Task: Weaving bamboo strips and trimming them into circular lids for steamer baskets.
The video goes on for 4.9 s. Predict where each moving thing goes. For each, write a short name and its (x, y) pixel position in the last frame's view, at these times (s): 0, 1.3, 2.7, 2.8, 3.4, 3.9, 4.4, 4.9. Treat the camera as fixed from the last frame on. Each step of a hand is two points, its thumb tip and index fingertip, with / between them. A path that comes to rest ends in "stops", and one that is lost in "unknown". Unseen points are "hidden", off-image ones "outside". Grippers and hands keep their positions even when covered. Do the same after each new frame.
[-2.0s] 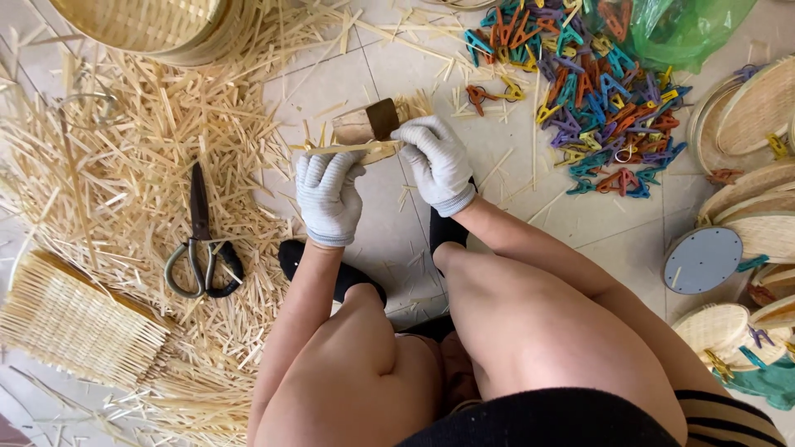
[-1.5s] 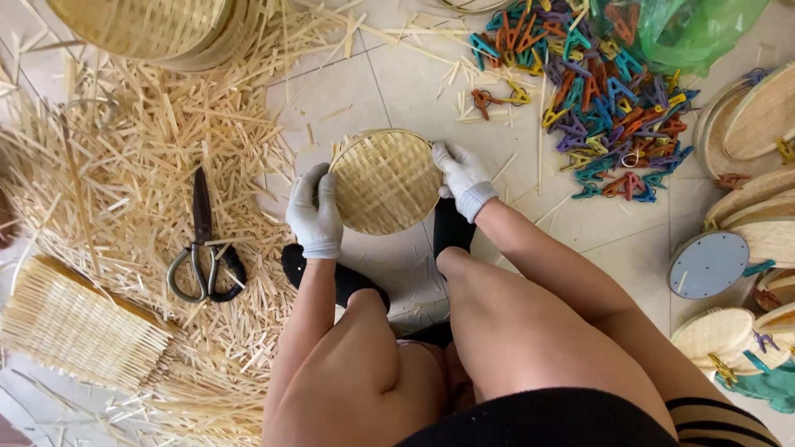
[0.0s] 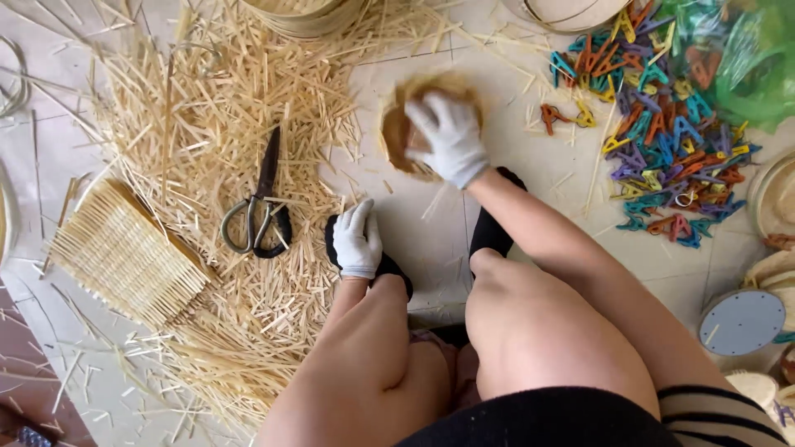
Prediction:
round woven bamboo lid: (410, 89) (415, 112) (428, 132) (426, 134) (419, 142) (430, 138) (440, 131) (436, 140)
wooden disc mold with block handle: (425, 127) (414, 107) (402, 133) (399, 135) (396, 133) (408, 124) (417, 123) (413, 130)
large black scissors: (261, 201) (254, 209) (375, 206) (375, 208) (366, 221) (365, 223) (371, 216) (376, 219)
left hand: (370, 217)/(370, 204) (263, 232)/(242, 223) (364, 226)/(365, 205) (370, 227)/(367, 210) (354, 250)/(346, 232) (350, 245)/(346, 231) (366, 235)/(354, 227) (369, 244)/(359, 232)
right hand: (409, 158)/(410, 103) (466, 141)/(460, 135) (431, 170)/(432, 83) (427, 176)/(428, 92) (424, 180)/(421, 102) (428, 177)/(425, 107) (433, 176)/(454, 89) (428, 184)/(434, 104)

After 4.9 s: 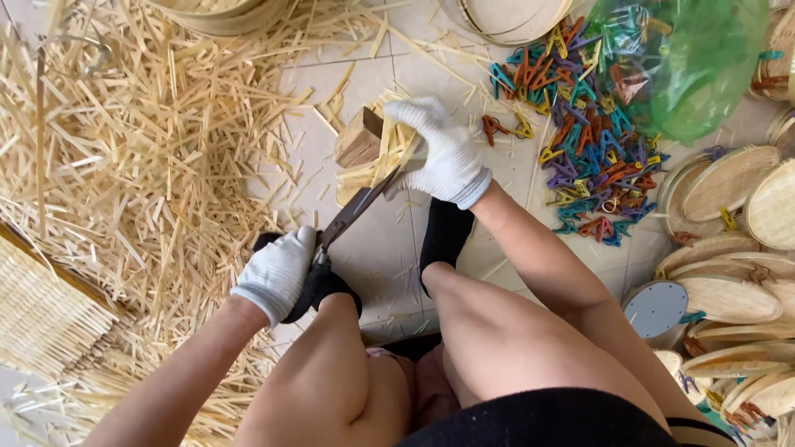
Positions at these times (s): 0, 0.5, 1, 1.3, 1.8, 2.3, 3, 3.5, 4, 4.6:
round woven bamboo lid: (389, 151) (388, 167) (400, 156) (399, 158) (397, 153) (397, 154) (392, 165) (398, 165) (405, 164) (393, 175)
wooden disc mold with block handle: (364, 140) (367, 145) (380, 137) (379, 140) (373, 141) (375, 145) (362, 154) (373, 151) (393, 139) (383, 147)
large black scissors: (328, 236) (333, 236) (318, 252) (341, 227) (330, 235) (333, 240) (327, 235) (343, 224) (338, 229) (326, 237)
left hand: (318, 258)/(306, 246) (308, 255)/(313, 231) (304, 270)/(300, 263) (330, 248)/(327, 218) (318, 256)/(310, 243) (320, 262)/(310, 249) (312, 251)/(310, 226) (333, 246)/(328, 208) (320, 248)/(325, 217) (312, 256)/(312, 235)
right hand: (382, 197)/(387, 114) (389, 187)/(396, 123) (403, 191)/(407, 135) (401, 183)/(400, 134) (392, 195)/(399, 94) (396, 192)/(394, 121) (392, 186)/(399, 129) (400, 186)/(407, 135) (405, 190)/(428, 119) (403, 180)/(416, 135)

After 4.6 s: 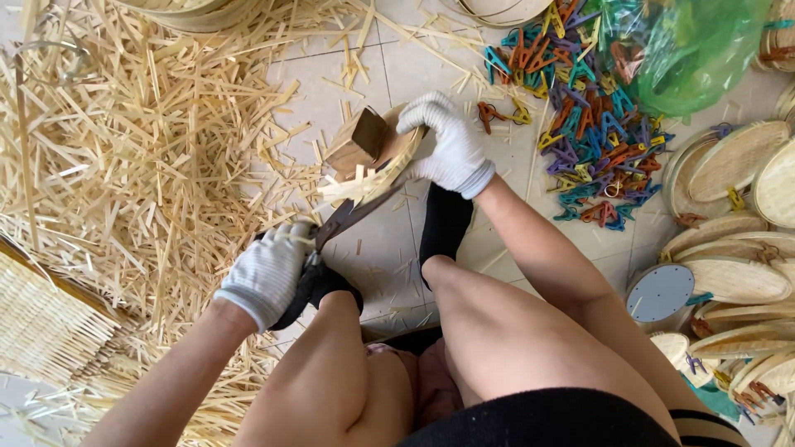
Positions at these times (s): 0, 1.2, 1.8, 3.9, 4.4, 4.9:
round woven bamboo lid: (383, 171) (391, 166) (390, 182) (303, 137) (328, 156) (353, 175)
wooden disc mold with block handle: (370, 144) (382, 145) (391, 133) (349, 157) (330, 151) (74, 177)
large black scissors: (322, 236) (281, 240) (151, 234) stops
left hand: (306, 258)/(305, 236) (296, 250)/(275, 251) (376, 269)/(379, 231) (371, 167)/(368, 139) (355, 169)/(338, 137) (123, 166)/(10, 153)
right hand: (393, 176)/(403, 130) (398, 184)/(411, 132) (406, 193)/(424, 142) unknown

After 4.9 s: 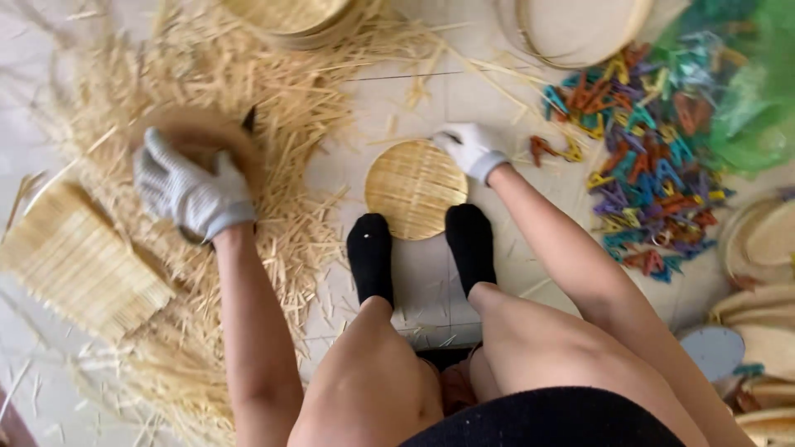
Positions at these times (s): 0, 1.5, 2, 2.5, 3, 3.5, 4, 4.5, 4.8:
round woven bamboo lid: (415, 189) (422, 192) (427, 189) (425, 173) (422, 189) (426, 191) (418, 183) (395, 63) outside
wooden disc mold with block handle: (196, 155) (222, 158) stops
left hand: (234, 152)/(160, 129) (391, 153)/(387, 149) (388, 160)/(384, 153) (379, 153)/(377, 144) (388, 158)/(383, 154) (389, 162)/(385, 155) (372, 156)/(367, 154) (303, 76)/(295, 66) outside
right hand: (436, 138)/(436, 136) (426, 143)/(428, 136) (430, 144)/(435, 140) (461, 154)/(468, 145) (422, 143)/(427, 140) (445, 154)/(450, 150) (469, 174)/(474, 161) (519, 209)/(523, 205) (516, 217)/(519, 214)

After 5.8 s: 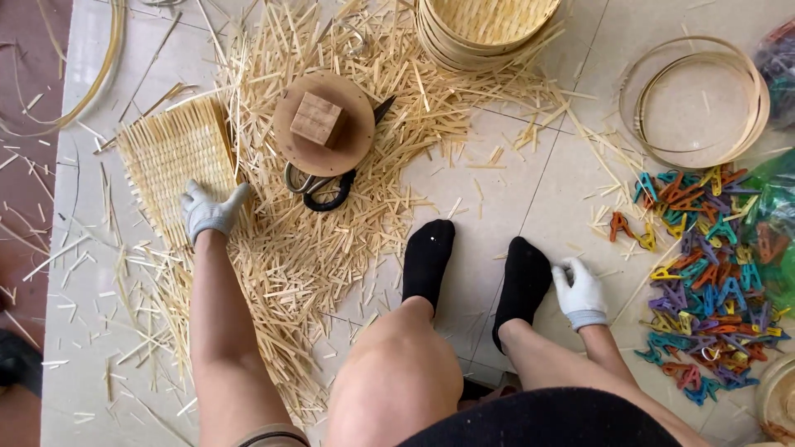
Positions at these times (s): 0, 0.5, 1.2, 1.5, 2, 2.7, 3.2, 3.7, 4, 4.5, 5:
wooden disc mold with block handle: (323, 123) (323, 123) (323, 123) (338, 138) (513, 226) (519, 223) (517, 222) (512, 221) (516, 224) (488, 233) (483, 236)
square woven bamboo mat: (178, 168) (78, 184) (487, 208) (474, 227) (486, 219) (486, 216) (484, 215) (482, 219) (497, 221) (482, 224) (479, 225)
left hand: (247, 190)/(187, 182) (130, 209)/(136, 204) (437, 215)/(437, 171) (344, 151)/(318, 101) (498, 254)/(523, 212) (500, 249)/(526, 206) (499, 249)/(526, 206) (497, 248)/(523, 207) (497, 247)/(521, 205) (398, 222)/(390, 214) (377, 236)/(376, 241)
right hand: (555, 268)/(561, 266) (557, 258)/(562, 257) (530, 250)/(523, 230) (525, 250)/(519, 242) (536, 240)/(525, 238) (532, 240)/(521, 239) (533, 241)/(524, 238) (532, 242)/(521, 240) (557, 233)/(531, 223) (517, 243)/(508, 227) (515, 246)/(506, 229)

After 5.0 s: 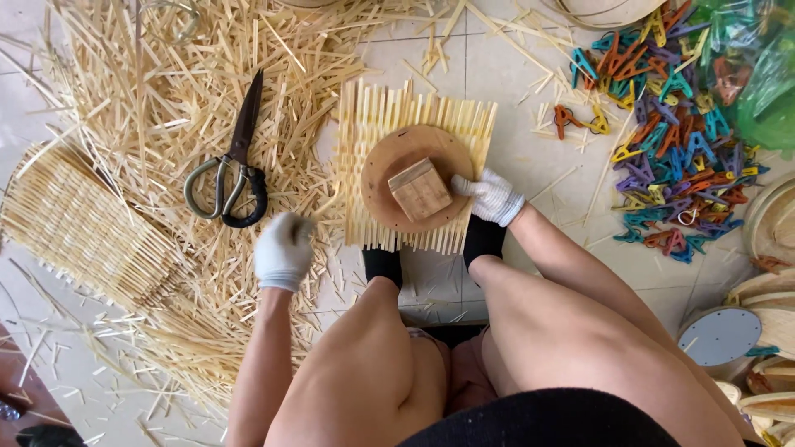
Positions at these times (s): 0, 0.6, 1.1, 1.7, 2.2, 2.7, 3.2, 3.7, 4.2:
thin bamboo strip: (328, 206) (281, 170) hidden hidden hidden hidden hidden hidden hidden
thin bamboo strip: hidden hidden hidden (329, 194) (288, 189) hidden hidden hidden hidden
left hand: (309, 222)/(310, 227) (306, 243)/(304, 246) (335, 235)/(331, 237) (345, 235)/(346, 238) (295, 239)/(296, 241) (306, 283)/(300, 274) (333, 235)/(331, 234) (333, 237)/(329, 241) (331, 238)/(327, 234)

